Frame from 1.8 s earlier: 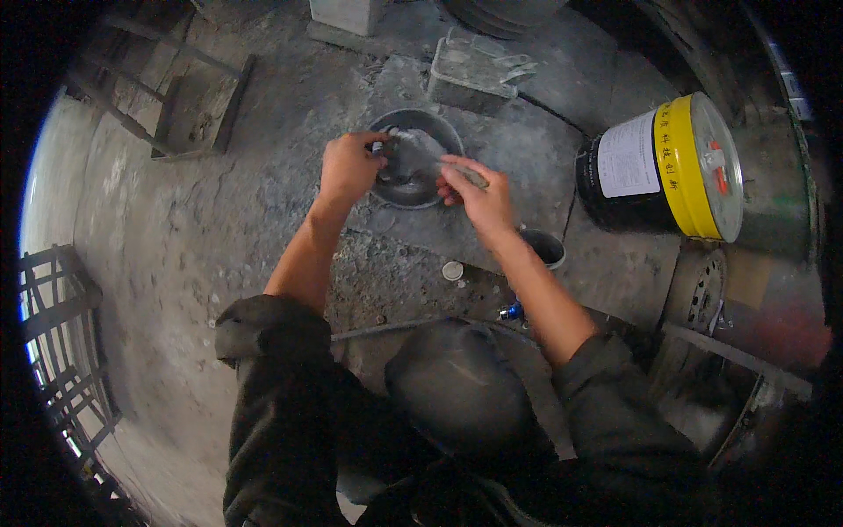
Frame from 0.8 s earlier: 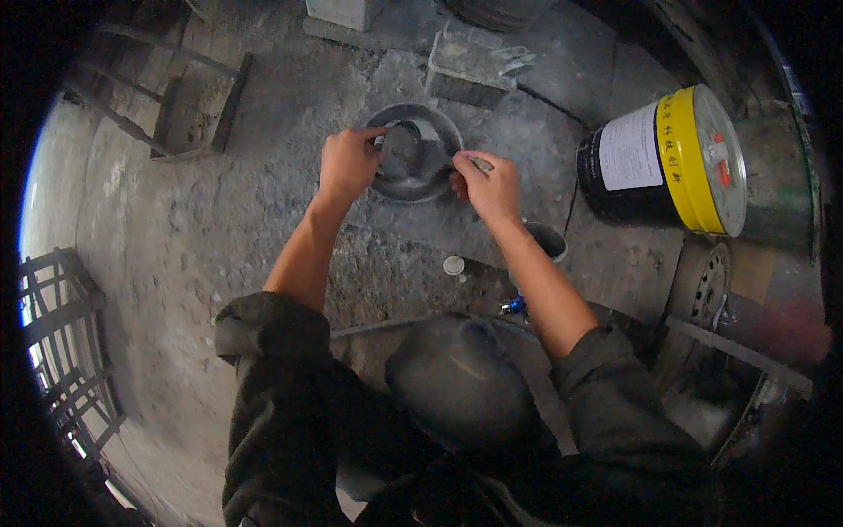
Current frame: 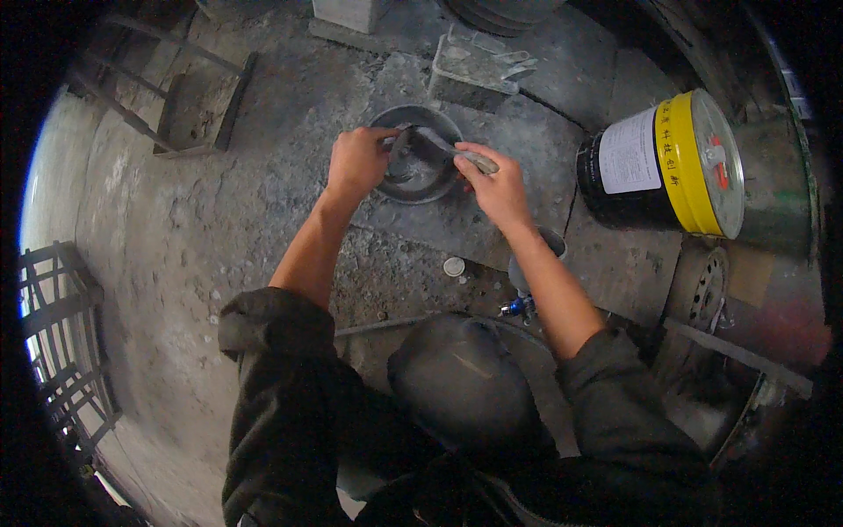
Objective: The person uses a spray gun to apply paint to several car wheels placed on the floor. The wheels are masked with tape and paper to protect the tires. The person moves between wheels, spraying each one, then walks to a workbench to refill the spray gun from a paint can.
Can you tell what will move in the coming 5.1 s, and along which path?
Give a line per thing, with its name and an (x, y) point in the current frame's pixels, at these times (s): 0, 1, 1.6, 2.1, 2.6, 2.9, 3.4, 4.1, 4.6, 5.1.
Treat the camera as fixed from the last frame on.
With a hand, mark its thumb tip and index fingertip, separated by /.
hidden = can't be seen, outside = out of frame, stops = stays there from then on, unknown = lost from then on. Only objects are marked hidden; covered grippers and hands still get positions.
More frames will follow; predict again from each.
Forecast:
spray gun with blue body and gray cup: (523, 290) hidden hidden hidden (541, 282) (538, 305) (531, 308) (343, 182) (332, 216) (344, 218)
paint brush: (450, 150) (477, 159) (463, 181) (463, 181) (463, 181) (463, 181) (463, 181) (463, 181) (471, 173) (494, 161)
round gray cup lid: (399, 153) (377, 105) (380, 180) (381, 197) stops
left hand: (386, 155)/(395, 131) (362, 126)/(345, 108) (354, 198)/(347, 190) (343, 194)/(337, 191) (173, 302)/(191, 265) (181, 300)/(196, 299) (304, 412)/(314, 409) (341, 274)/(333, 263) (326, 274)/(306, 286) (332, 273)/(312, 284)
right hand: (460, 162)/(459, 153) (493, 166)/(487, 153) (536, 233)/(542, 209) (581, 284)/(597, 273) (554, 302)/(558, 287) (548, 323)/(558, 309) (539, 326)/(554, 298) (382, 291)/(379, 273) (495, 199)/(493, 182) (522, 154)/(515, 158)

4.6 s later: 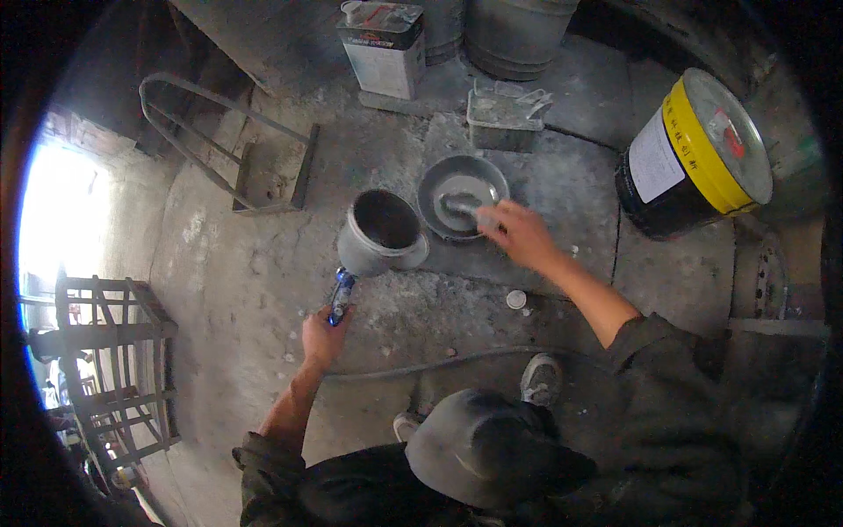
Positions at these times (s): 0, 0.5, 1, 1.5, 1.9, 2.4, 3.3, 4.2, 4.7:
spray gun with blue body and gray cup: (354, 261) (365, 262) (397, 252) (388, 254) (387, 263) (387, 261) (395, 269) (371, 274) (394, 276)
paint brush: (476, 211) (496, 195) (488, 193) (496, 212) (508, 201) (495, 215) (490, 229) (505, 204) (455, 241)
left hand: (351, 309)/(338, 321) (357, 309)/(343, 319) (381, 299)/(361, 311) (370, 298)/(349, 311) (370, 307)/(351, 318) (368, 306)/(350, 316) (377, 309)/(360, 318) (367, 307)/(352, 313) (383, 313)/(365, 320)
right hand: (489, 227)/(485, 212) (505, 180)/(504, 186) (500, 188)/(492, 187) (522, 211)/(505, 207) (533, 199)/(521, 192) (513, 218)/(507, 207) (529, 241)/(514, 226) (526, 210)/(527, 208) (503, 241)/(495, 230)

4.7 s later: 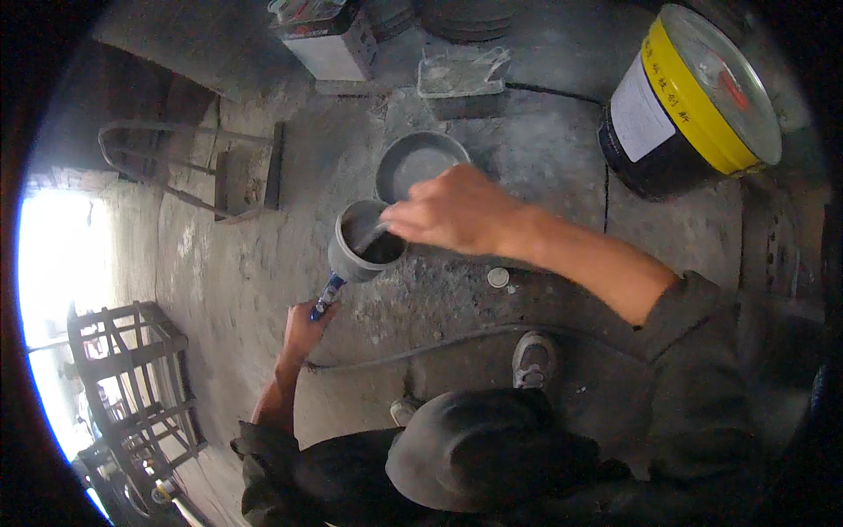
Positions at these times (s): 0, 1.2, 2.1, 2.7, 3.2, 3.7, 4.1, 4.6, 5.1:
spray gun with blue body and gray cup: (342, 267) (341, 269) (352, 265) (335, 244) (339, 190) (337, 215) (416, 233) (465, 220) (462, 217)
paint brush: (378, 231) (403, 256) (406, 236) (459, 170) (476, 158) (477, 174) (505, 175) (542, 177) (557, 172)
left hand: (334, 306)/(321, 314) (318, 310)/(310, 307) (335, 308)/(326, 305) (328, 291)/(315, 296) (297, 257)/(287, 243) (319, 272)/(307, 276) (368, 286)/(361, 284) (423, 275)/(419, 269) (420, 268)/(413, 262)
right hand: (401, 232)/(397, 220) (417, 233)/(429, 233) (439, 246)/(446, 237) (480, 168)/(468, 158) (494, 165)/(491, 156) (488, 187)/(493, 185) (511, 201)/(497, 185) (574, 180)/(562, 170) (581, 171)/(570, 158)

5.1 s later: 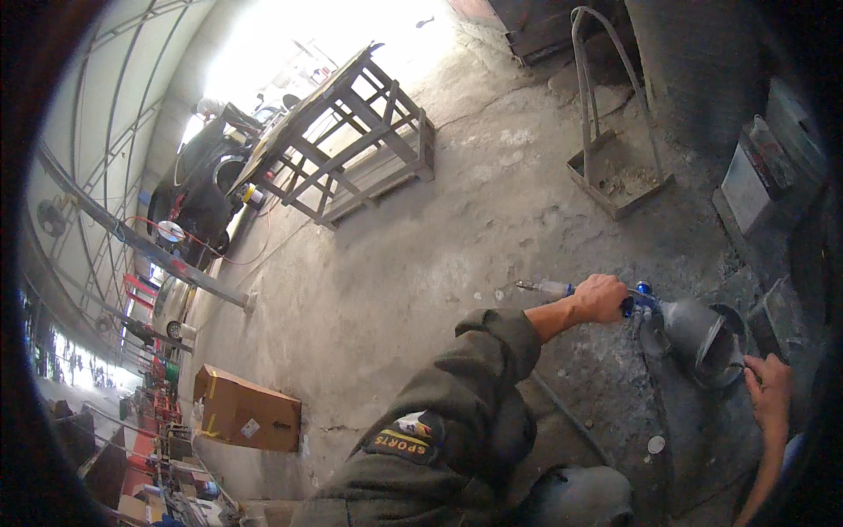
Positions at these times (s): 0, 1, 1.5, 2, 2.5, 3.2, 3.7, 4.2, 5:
spray gun with blue body and gray cup: (669, 316) (619, 257) (622, 268) (614, 253) (599, 258) (603, 264) (599, 269) (595, 268) (606, 278)
paint brush: (739, 357) (707, 325) (718, 310) (692, 306) (718, 291) (704, 305) (702, 311) (698, 327) hidden
left hand: (615, 313)/(614, 305) (588, 268)/(575, 261) (592, 278)/(578, 270) (596, 263)/(586, 259) (583, 277)/(566, 274) (600, 280)/(590, 277) (592, 276)/(593, 271) (588, 267)/(591, 262) (579, 279)/(576, 275)
right hand: (749, 374)/(753, 358) (710, 338)/(712, 333) (724, 330)/(723, 321) (706, 305)/(695, 317) (716, 317)/(721, 317) (705, 315)/(701, 321) (705, 319)/(702, 325) (713, 324)/(707, 329) (723, 351)/(728, 348)

